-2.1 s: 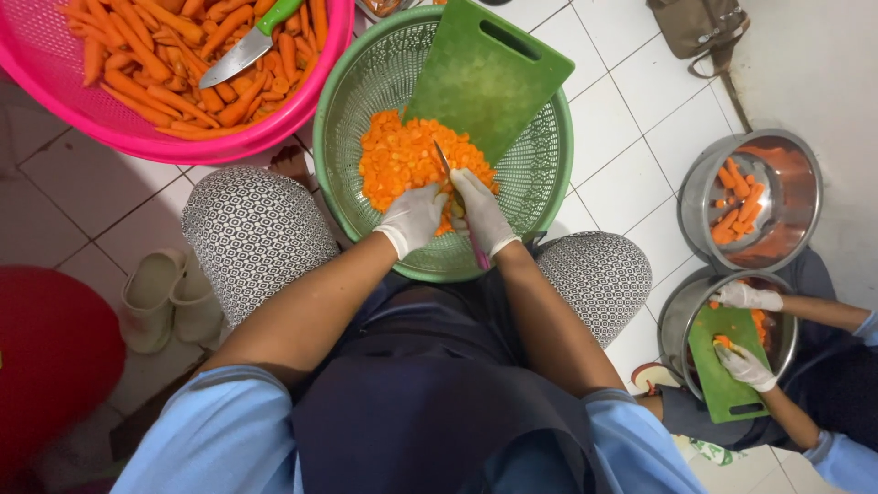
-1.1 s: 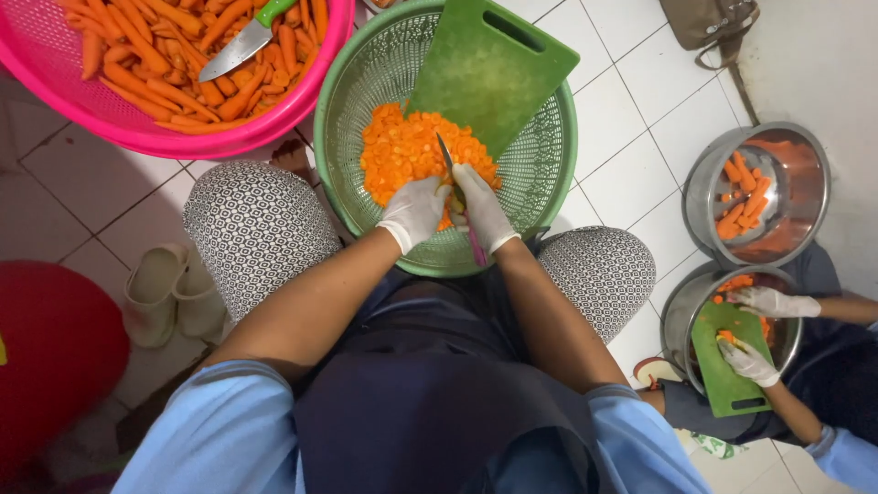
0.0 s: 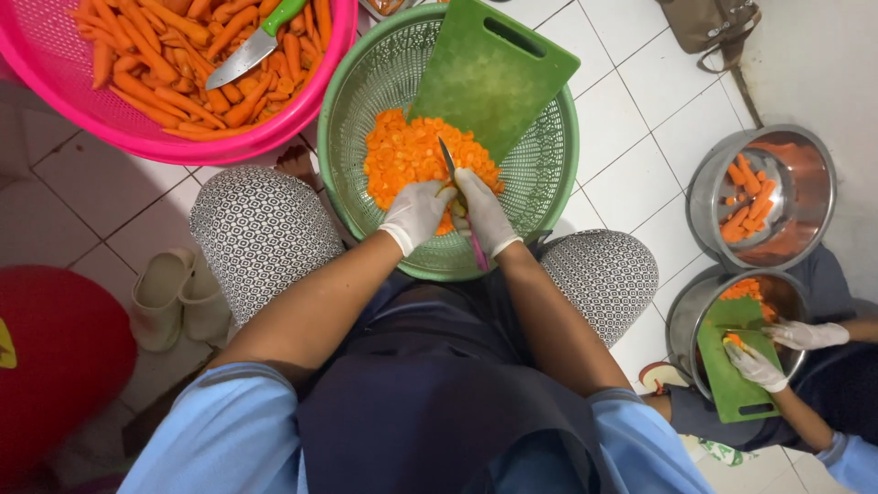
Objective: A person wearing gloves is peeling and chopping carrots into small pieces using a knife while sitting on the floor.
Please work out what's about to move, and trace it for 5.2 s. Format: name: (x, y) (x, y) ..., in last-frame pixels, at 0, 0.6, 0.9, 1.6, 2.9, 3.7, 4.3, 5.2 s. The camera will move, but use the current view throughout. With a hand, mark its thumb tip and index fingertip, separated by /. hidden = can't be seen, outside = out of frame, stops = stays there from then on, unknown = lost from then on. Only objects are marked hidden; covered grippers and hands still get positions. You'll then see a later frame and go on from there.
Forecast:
small knife with pink handle: (462, 203) (464, 201) (464, 198) (459, 196) (429, 187) (455, 178) (505, 164) (496, 173)
thick peeled carrot: hidden hidden hidden hidden hidden (325, 10) (471, 147) (471, 187)
left hand: (455, 191)/(446, 204) (456, 180)/(451, 194) (453, 175)/(446, 201) (431, 172)/(432, 186) (215, 2)/outside (313, 29)/(326, 38) (491, 156)/(483, 154) (494, 179)/(478, 194)
right hand: (459, 168)/(454, 186) (463, 169)/(451, 165) (465, 166)/(449, 169) (456, 170)/(447, 181) (433, 185)/(431, 196) (455, 142)/(437, 177) (502, 181)/(510, 133) (504, 180)/(483, 167)

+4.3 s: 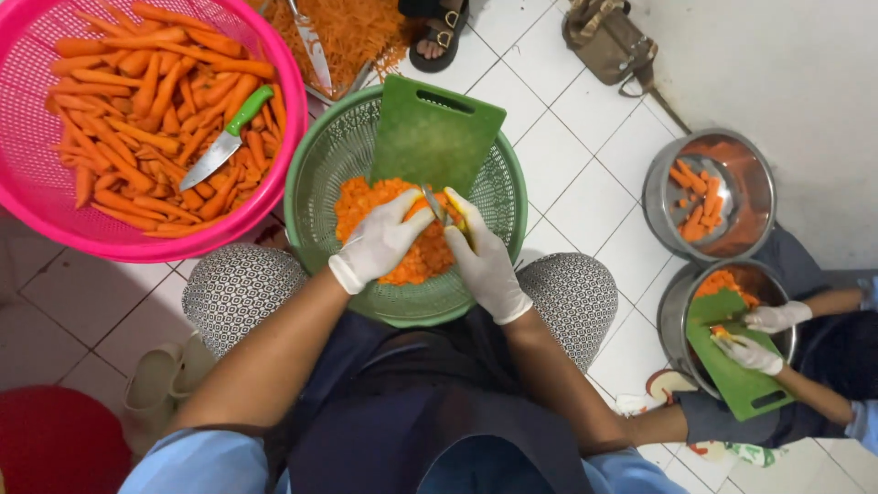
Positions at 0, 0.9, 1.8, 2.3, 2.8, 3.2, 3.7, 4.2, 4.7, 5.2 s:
small knife with pink handle: (447, 220) (444, 227) (320, 120) (434, 223) (426, 223) (428, 222) (425, 222) (424, 222) (434, 217) (432, 219)
thick peeled carrot: (416, 210) (425, 243) (405, 230) (411, 220) (407, 225) (415, 227) (410, 225) (410, 224) (425, 238) (424, 239)
left hand: (434, 215)/(428, 213) (443, 233)/(435, 247) (419, 227)/(419, 222) (427, 221)/(427, 219) (424, 225)/(421, 222) (426, 233)/(423, 230) (419, 227)/(418, 226) (419, 225)/(415, 221) (433, 250)/(425, 239) (429, 250)/(422, 237)
right hand: (447, 235)/(446, 192) (451, 232)/(431, 224) (330, 138)/(290, 93) (436, 229)/(429, 190) (427, 228)/(421, 199) (426, 227)/(421, 211) (426, 227)/(421, 204) (426, 232)/(421, 201) (428, 220)/(430, 228) (426, 224)/(425, 222)

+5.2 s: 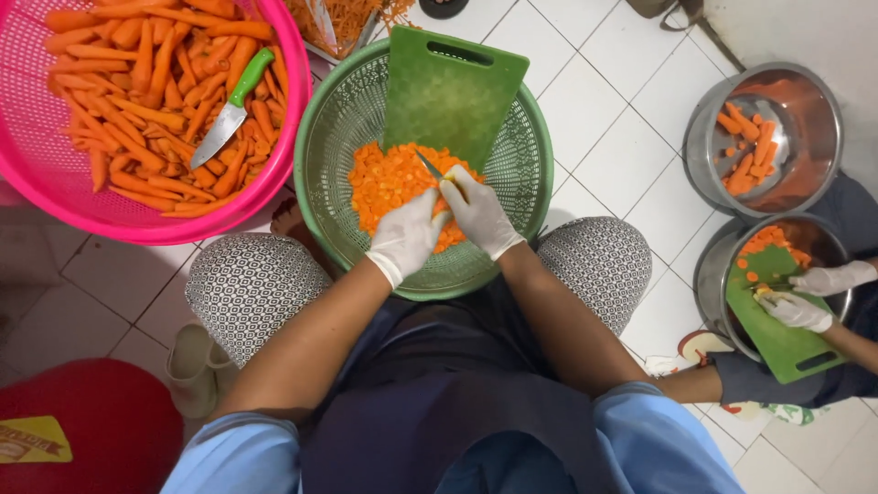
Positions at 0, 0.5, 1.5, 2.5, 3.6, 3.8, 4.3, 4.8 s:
small knife with pink handle: (447, 182) (436, 187) (434, 186) (432, 185) (434, 185) (425, 193) stops
thick peeled carrot: (440, 204) (433, 195) (418, 183) (420, 182) (426, 196) stops
left hand: (446, 216)/(438, 202) (437, 207)/(427, 202) (423, 186)/(420, 182) (427, 188)/(424, 183) (435, 203)/(424, 195) (427, 199)/(416, 195) stops
right hand: (441, 188)/(440, 186) (433, 193)/(435, 186) (437, 193)/(430, 167) (435, 193)/(428, 162) (430, 191)/(431, 182) (428, 201)/(427, 172) stops

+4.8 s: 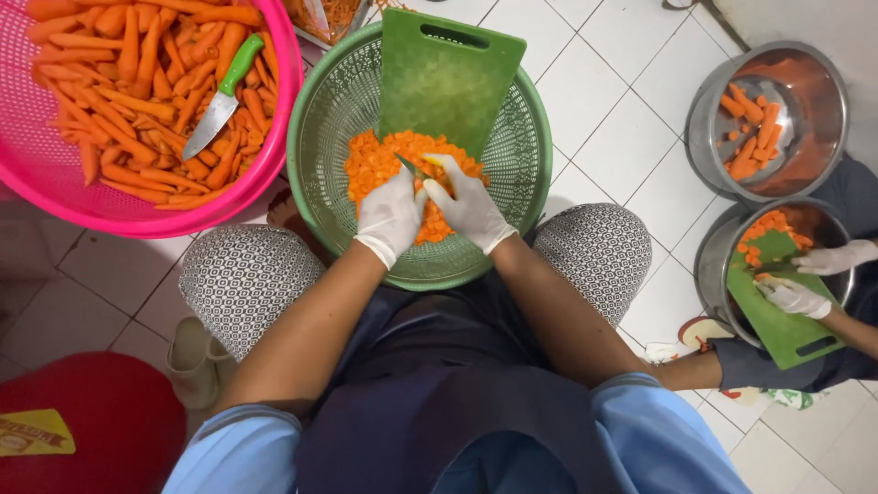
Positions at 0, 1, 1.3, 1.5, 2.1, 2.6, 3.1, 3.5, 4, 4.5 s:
small knife with pink handle: (427, 180) (429, 177) (430, 168) (431, 168) (439, 163) (426, 177) (441, 161) (422, 176) (432, 166) (421, 177)
thick peeled carrot: (418, 184) (415, 177) (426, 179) (424, 179) (436, 195) (415, 181) (436, 190) (416, 179) (424, 181) (416, 185)
left hand: (428, 190)/(411, 184) (424, 180)/(420, 182) (432, 182)/(432, 174) (432, 183)/(425, 175) (443, 207)/(433, 186) (422, 185)/(422, 177) (440, 201)/(433, 191) (421, 184)/(417, 180) (431, 193)/(419, 179) (425, 186)/(419, 183)
right hand: (425, 186)/(423, 165) (435, 186)/(429, 145) (428, 178)/(432, 159) (429, 179)/(431, 162) (435, 168)/(441, 171) (426, 187)/(425, 152) (434, 166)/(441, 168) (422, 186)/(422, 151) (430, 172)/(431, 162) (421, 185)/(423, 162)

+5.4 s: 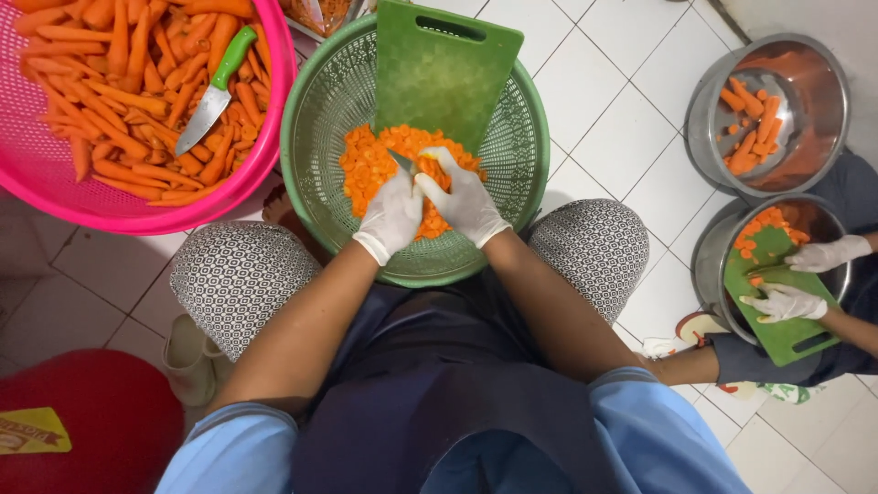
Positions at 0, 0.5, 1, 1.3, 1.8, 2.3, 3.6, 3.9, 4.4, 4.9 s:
small knife with pink handle: (418, 174) (424, 168) (421, 166) (438, 157) (426, 162) (424, 167) (425, 172) (427, 168) (465, 166) (426, 170)
left hand: (421, 180)/(419, 179) (420, 177)/(413, 171) (422, 178)/(418, 170) (437, 184)/(432, 174) (430, 174)/(429, 190) (429, 178)/(426, 191) (426, 181)/(416, 176) (432, 188)/(424, 179) (425, 171)/(411, 163) (419, 174)/(418, 172)
right hand: (416, 182)/(420, 155) (425, 174)/(426, 164) (419, 174)/(420, 152) (436, 162)/(436, 161) (422, 166)/(421, 148) (424, 173)/(424, 152) (421, 181)/(423, 162) (424, 178)/(427, 167) (448, 157)/(455, 163) (427, 180)/(424, 145)

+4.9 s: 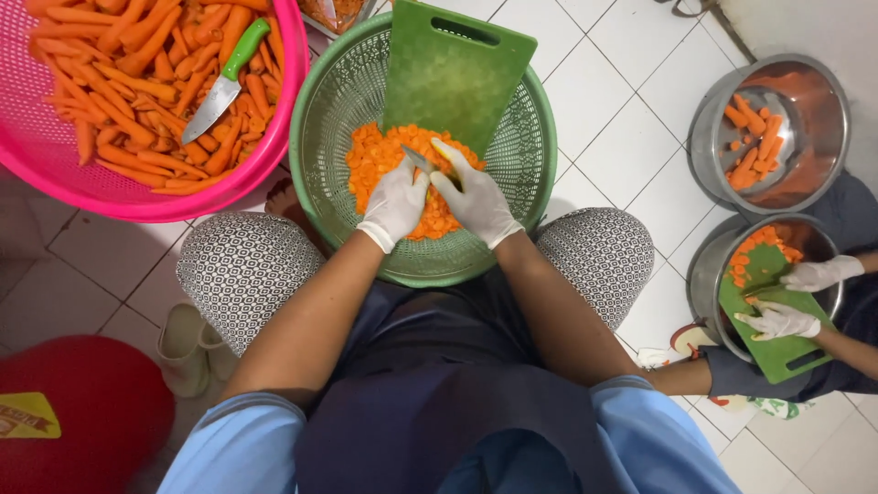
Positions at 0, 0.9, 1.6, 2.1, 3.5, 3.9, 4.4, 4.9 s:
thick peeled carrot: (418, 173) (430, 178) (420, 180) (423, 181) (419, 183) (438, 193) (425, 186) (439, 192)
left hand: (426, 174)/(425, 172) (440, 181)/(430, 182) (430, 179)/(420, 181) (429, 185)/(417, 180) (427, 181)/(421, 191) (444, 202)/(436, 195) (434, 186)/(422, 190) (444, 203)/(438, 197)
right hand: (434, 181)/(432, 145) (432, 176)/(437, 162) (427, 182)/(431, 161) (427, 181)/(432, 171) (424, 185)/(434, 164) (435, 173)/(443, 179) (423, 185)/(430, 171) (435, 168)/(444, 177)

